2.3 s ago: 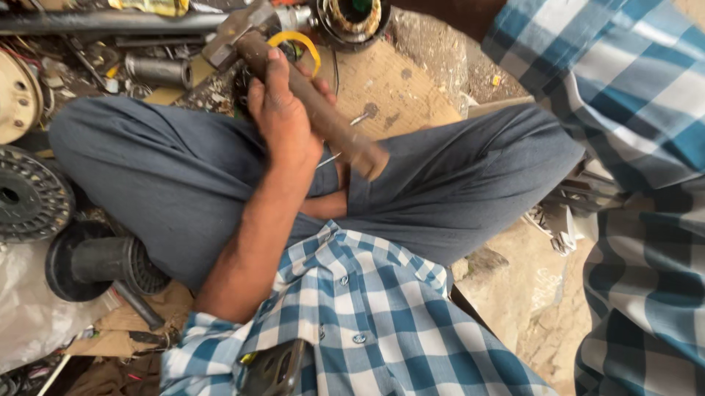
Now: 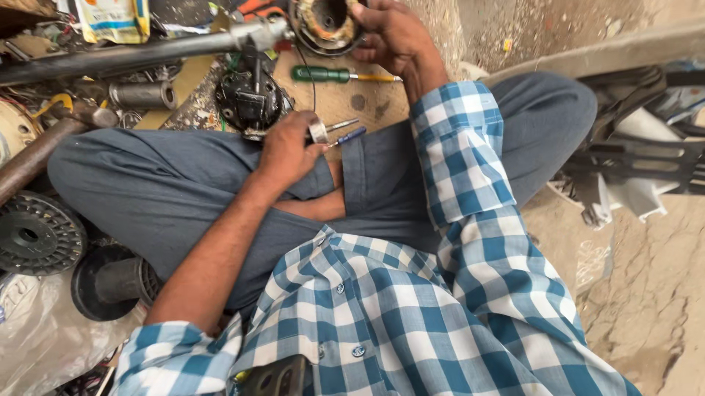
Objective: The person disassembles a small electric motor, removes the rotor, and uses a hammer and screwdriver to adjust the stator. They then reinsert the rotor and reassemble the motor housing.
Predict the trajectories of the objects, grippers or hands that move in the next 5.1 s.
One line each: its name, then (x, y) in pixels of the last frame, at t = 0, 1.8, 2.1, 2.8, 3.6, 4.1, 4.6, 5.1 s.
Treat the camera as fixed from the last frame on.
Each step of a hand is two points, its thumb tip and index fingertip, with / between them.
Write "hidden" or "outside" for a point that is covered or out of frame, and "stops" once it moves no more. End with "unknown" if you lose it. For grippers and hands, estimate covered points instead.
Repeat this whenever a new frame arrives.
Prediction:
metal rotor with shaft: (317, 130) (142, 195) (122, 218) (144, 180) (266, 142) (118, 292) (243, 187) (245, 190)
black motor housing with stator on metal pole: (326, 22) hidden (313, 14) (296, 25) (296, 25) (296, 25) (294, 7) (303, 27)
left hand: (327, 147)/(316, 117) (113, 218)/(140, 179) (84, 237)/(138, 197) (117, 200)/(151, 167) (290, 158)/(247, 119) (101, 316)/(118, 277) (254, 201)/(224, 170) (251, 196)/(227, 158)

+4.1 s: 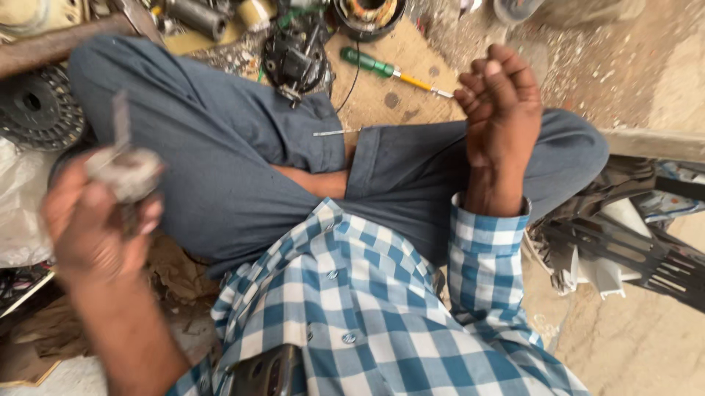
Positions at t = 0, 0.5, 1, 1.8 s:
metal rotor with shaft: (125, 174) (265, 133) (265, 123) hidden
black motor housing with stator on metal pole: (369, 13) outside (368, 17) outside
left hand: (104, 187)/(126, 163) (269, 150)/(254, 111) (269, 143)/(260, 102) (313, 136)/(325, 122)
right hand: (489, 61)/(495, 44) outside/(394, 9) outside/(382, 6) outside

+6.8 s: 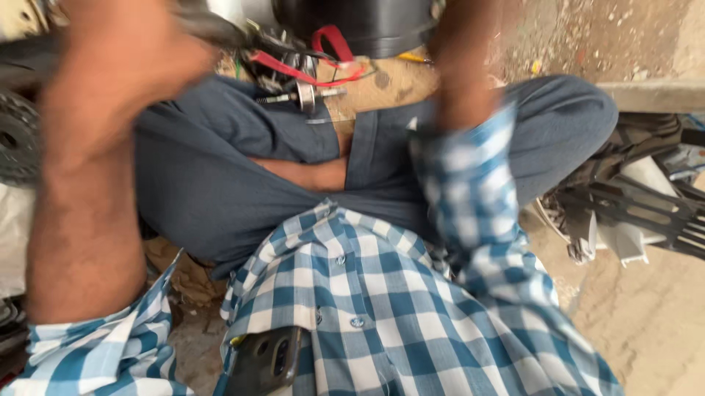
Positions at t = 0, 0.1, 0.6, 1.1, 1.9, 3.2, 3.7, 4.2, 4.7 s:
black motor housing with stator on metal pole: (352, 22) (369, 16) (365, 39) (344, 125) (391, 139) (404, 133) (406, 171) (393, 168) (393, 168)
left hand: (185, 60)/(174, 25) (212, 74)/(207, 9) (224, 125)/(223, 72) (223, 126)/(218, 126) (240, 154)/(252, 128) (283, 7)/(278, 7) outside (334, 109)/(331, 103) (336, 97)/(339, 83)
right hand: outside outside (447, 18)/outside (376, 136)/(328, 135) (459, 173)/(413, 98) (448, 121)/(398, 96) (436, 172)/(406, 133) (457, 184)/(450, 158) outside

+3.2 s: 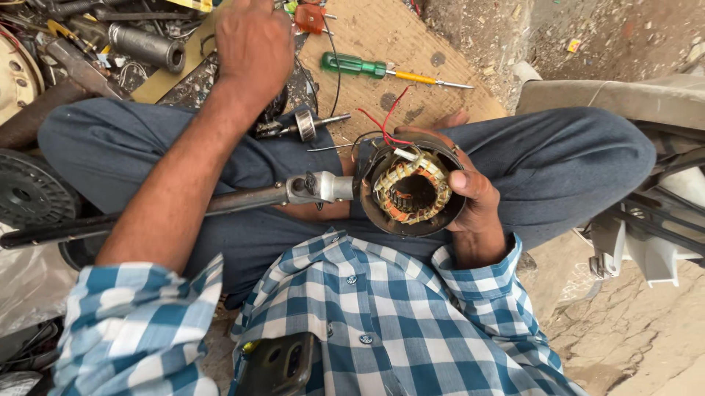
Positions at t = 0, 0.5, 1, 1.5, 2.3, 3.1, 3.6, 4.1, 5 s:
black motor housing with stator on metal pole: (411, 187) (411, 229) (390, 220) stops
yellow and white plastic packet: (189, 3) (189, 3) (189, 3) (189, 3) (189, 3) (189, 3) outside outside outside
left hand: (280, 25)/(275, 24) (289, 12)/(286, 10) (338, 141)/(335, 133) (340, 129)/(343, 116) (329, 92)/(320, 84) (333, 88)/(330, 83) outside outside outside
right hand: (459, 177)/(407, 132) (444, 233)/(415, 173) (468, 233)/(463, 200) outside (344, 82)/(342, 84) (346, 76)/(341, 84) (333, 135)/(336, 135) (328, 136)/(330, 130) (338, 108)/(340, 100)

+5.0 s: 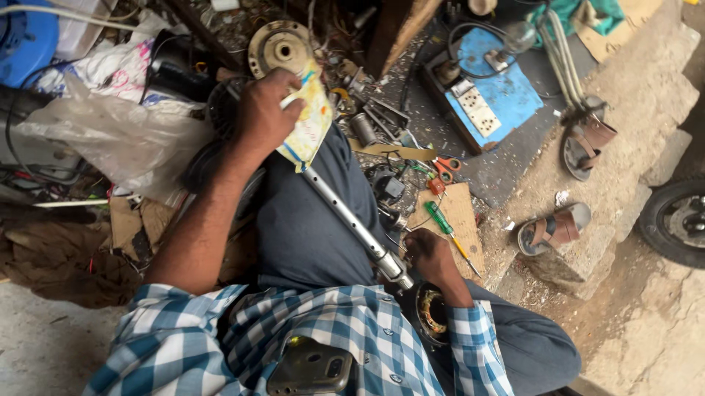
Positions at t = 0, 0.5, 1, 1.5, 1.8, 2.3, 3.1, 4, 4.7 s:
black motor housing with stator on metal pole: (432, 314) (432, 314) (432, 314) (432, 314) (432, 314) (432, 314) (432, 314) (412, 284) (418, 266)
yellow and white plastic packet: (305, 119) (321, 31) outside outside stops
right hand: (408, 241)/(409, 239) (415, 241)/(412, 242) (409, 241)/(408, 242) (421, 220)/(415, 223) (438, 218)/(428, 218) (446, 229)/(445, 227) (449, 242)/(442, 230) (436, 197)/(430, 193) (467, 210)/(464, 202)

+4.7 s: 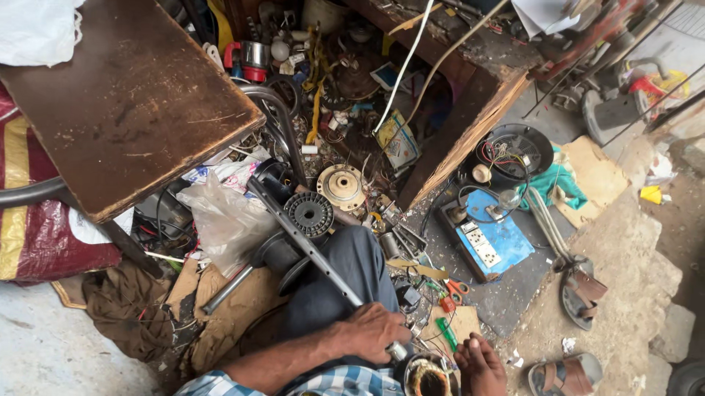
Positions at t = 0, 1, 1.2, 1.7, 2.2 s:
black motor housing with stator on metal pole: (427, 378) (389, 265) (389, 262) (389, 260) (379, 278)
left hand: (384, 353)/(399, 340) (350, 271)/(352, 254) (348, 268)/(351, 241) (345, 274)/(353, 247) (328, 297)/(339, 272)
right hand: (473, 336)/(471, 329) (434, 306)/(433, 301) (432, 304)/(431, 298) (450, 340)/(448, 330) (446, 366)/(442, 358)

